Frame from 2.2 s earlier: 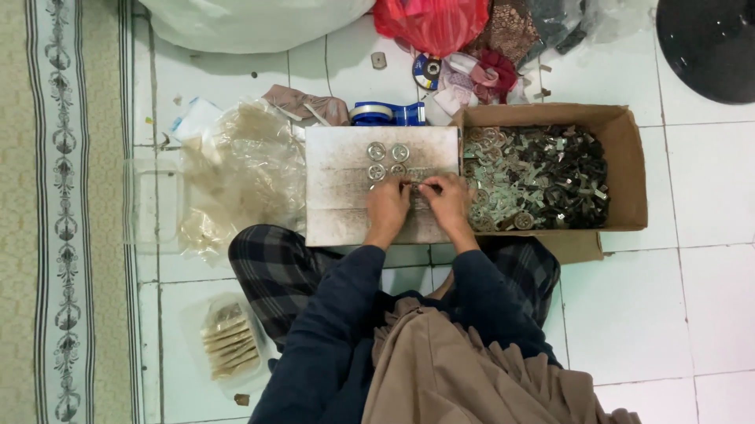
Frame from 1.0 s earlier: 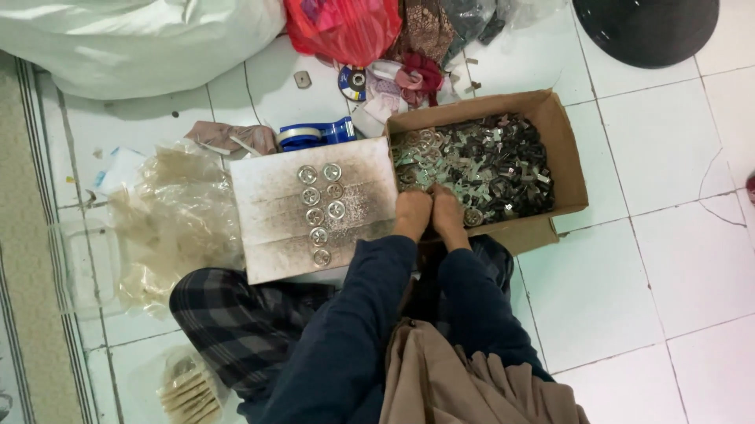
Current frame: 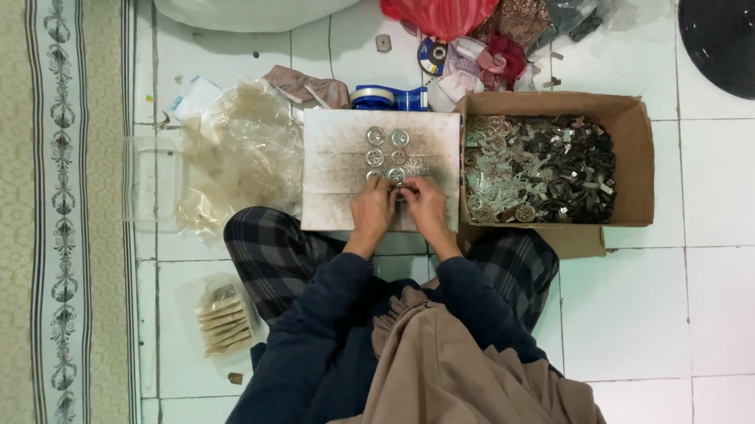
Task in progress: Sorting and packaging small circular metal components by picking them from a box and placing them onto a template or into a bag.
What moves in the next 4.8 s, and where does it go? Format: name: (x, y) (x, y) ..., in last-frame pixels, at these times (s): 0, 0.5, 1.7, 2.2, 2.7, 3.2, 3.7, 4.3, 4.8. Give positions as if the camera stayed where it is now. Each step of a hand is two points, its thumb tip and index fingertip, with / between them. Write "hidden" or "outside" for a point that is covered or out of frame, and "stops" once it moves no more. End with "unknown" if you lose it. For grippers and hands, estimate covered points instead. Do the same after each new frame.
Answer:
small clear plastic bag: hidden hidden hidden hidden hidden (273, 203) (271, 203) (314, 212) (310, 245)
round silver metal component: hidden hidden (502, 186) (404, 217) hidden hidden hidden hidden (396, 229)
left hand: (395, 193)/(392, 186) (440, 189)/(445, 178) (490, 191)/(494, 183) (389, 232)/(393, 221) (364, 232)/(367, 225) (266, 210)/(266, 212) (271, 207)/(246, 196) (291, 228)/(281, 228) (255, 248)/(258, 251)
right hand: (400, 190)/(404, 184) (461, 180)/(465, 175) (500, 189)/(504, 184) (409, 219)/(414, 209) (377, 215)/(381, 209) (283, 208)/(270, 194) (274, 194)/(267, 186) (337, 206)/(340, 178) (359, 244)/(351, 242)

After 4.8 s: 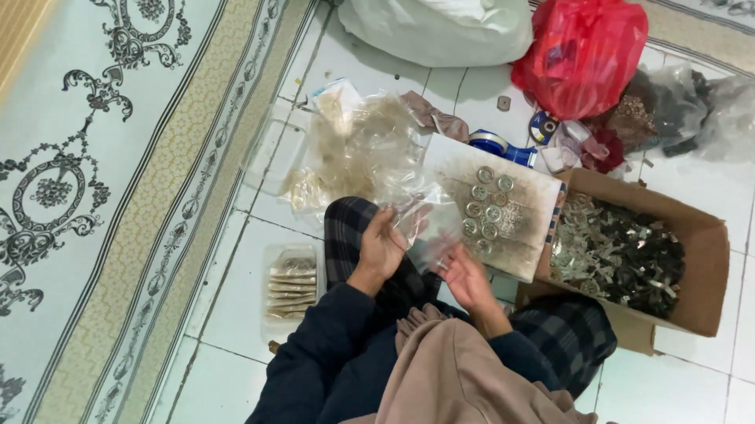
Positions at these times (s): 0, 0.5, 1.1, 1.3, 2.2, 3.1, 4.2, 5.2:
small clear plastic bag: (426, 226) (436, 238) (465, 221) (471, 209) (474, 202) (490, 189) (489, 188) (487, 177)
left hand: (387, 208)/(390, 211) (422, 234)/(416, 217) (447, 225)/(454, 214) (450, 202)/(461, 192) (467, 201)/(477, 180) (466, 190)/(486, 161) (471, 189)/(480, 160) (471, 177)/(474, 144)
right hand: (461, 243)/(453, 240) (445, 247)/(450, 251) (484, 208)/(486, 210) (484, 176)/(495, 173) (484, 193)/(487, 190) (485, 195)/(492, 187) (498, 187)/(509, 180) (492, 198)/(502, 190)

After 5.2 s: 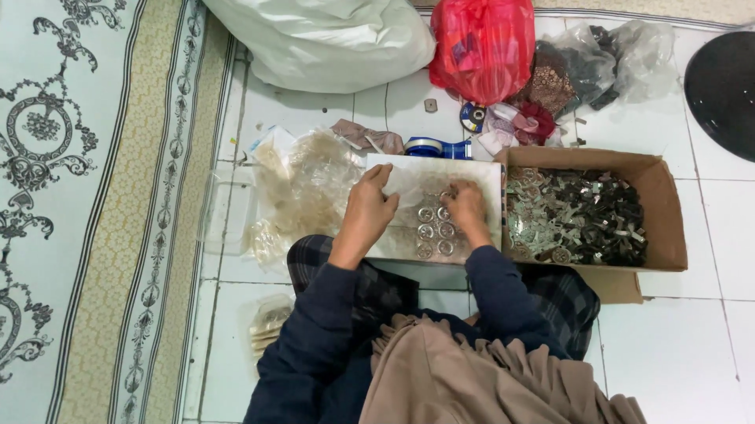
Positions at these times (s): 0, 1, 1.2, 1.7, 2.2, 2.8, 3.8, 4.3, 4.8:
round silver metal component: (426, 214) (426, 214) (426, 206) (436, 167) hidden hidden hidden hidden hidden
round silver metal component: (444, 213) (444, 213) (444, 213) (444, 213) (444, 213) (453, 185) hidden hidden hidden
round silver metal component: (425, 232) (425, 232) (425, 232) (425, 232) (425, 232) (425, 232) (427, 217) (417, 178) hidden
left hand: (393, 194)/(387, 163) (377, 188)/(371, 157) (387, 186)/(381, 153) (389, 188)/(386, 155) (393, 187)/(391, 153) (399, 198)/(401, 164) (393, 197)/(395, 170) (399, 196)/(397, 166) (394, 196)/(403, 171)
right hand: (443, 196)/(451, 186) (427, 183)/(429, 175) (426, 209)/(432, 195) (440, 167)/(447, 162) (443, 187)/(450, 178) (464, 182)/(469, 176) (425, 221)/(431, 210) (429, 171)/(436, 161) (444, 226)/(455, 217)

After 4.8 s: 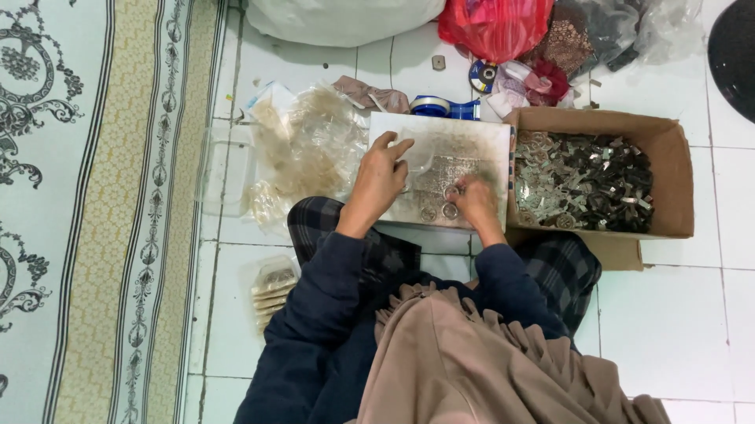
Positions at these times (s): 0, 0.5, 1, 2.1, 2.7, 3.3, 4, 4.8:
small clear plastic bag: (418, 163) (431, 161) (439, 158) (439, 155) (438, 156) (433, 160) (427, 163) (422, 138)
round silver metal component: (453, 192) (474, 145) hidden hidden hidden hidden hidden hidden
round silver metal component: (449, 211) (449, 211) (449, 211) (466, 142) hidden hidden hidden hidden
left hand: (402, 163)/(411, 137) (411, 164)/(416, 134) (418, 163)/(422, 125) (417, 164)/(418, 129) (420, 167)/(421, 132) (414, 169)/(417, 138) (410, 169)/(412, 137) (361, 176)/(362, 160)
right hand: (448, 198)/(459, 190) (476, 151)/(485, 144) (446, 191)/(452, 176) (461, 150)/(466, 137) (426, 225)/(432, 205) (448, 213)/(446, 209) (425, 187)/(425, 151) (430, 152)/(429, 144)

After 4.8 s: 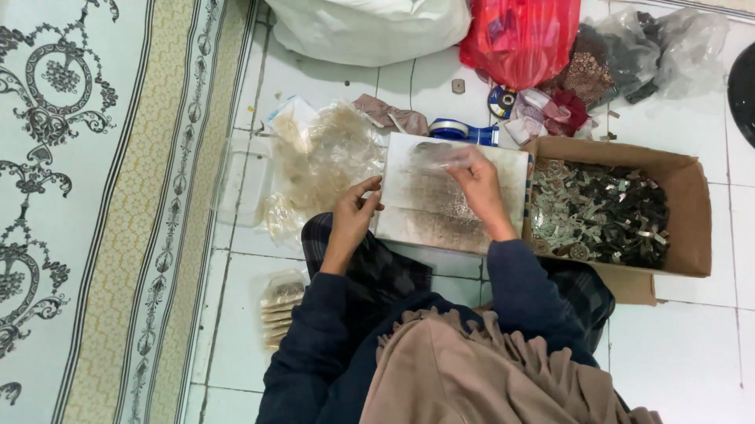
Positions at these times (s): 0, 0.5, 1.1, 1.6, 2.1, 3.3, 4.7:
small clear plastic bag: (439, 159) (433, 216) (433, 221) (435, 215) (436, 216) (434, 208) (433, 200)
left hand: (378, 194)/(379, 178) (418, 203)/(424, 189) (443, 229)/(447, 200) (448, 226)/(452, 199) (410, 252)/(430, 228) (416, 212)/(417, 220) (412, 229)/(429, 211)
right hand: (447, 173)/(446, 165) (441, 244)/(439, 236) (444, 259)/(434, 245) (445, 254)/(436, 242) (455, 244)/(448, 236) (450, 209)/(452, 197) (442, 229)/(437, 215)

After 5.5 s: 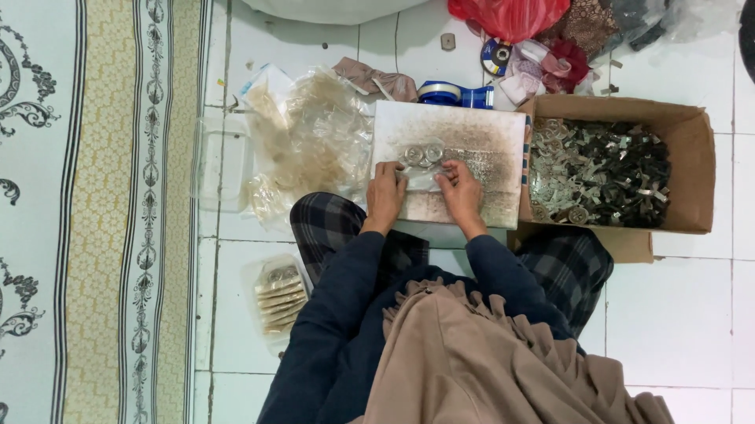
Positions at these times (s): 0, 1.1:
left hand: (406, 180)/(402, 170) (414, 187)/(419, 179)
right hand: (438, 177)/(444, 167) (429, 192)/(430, 179)

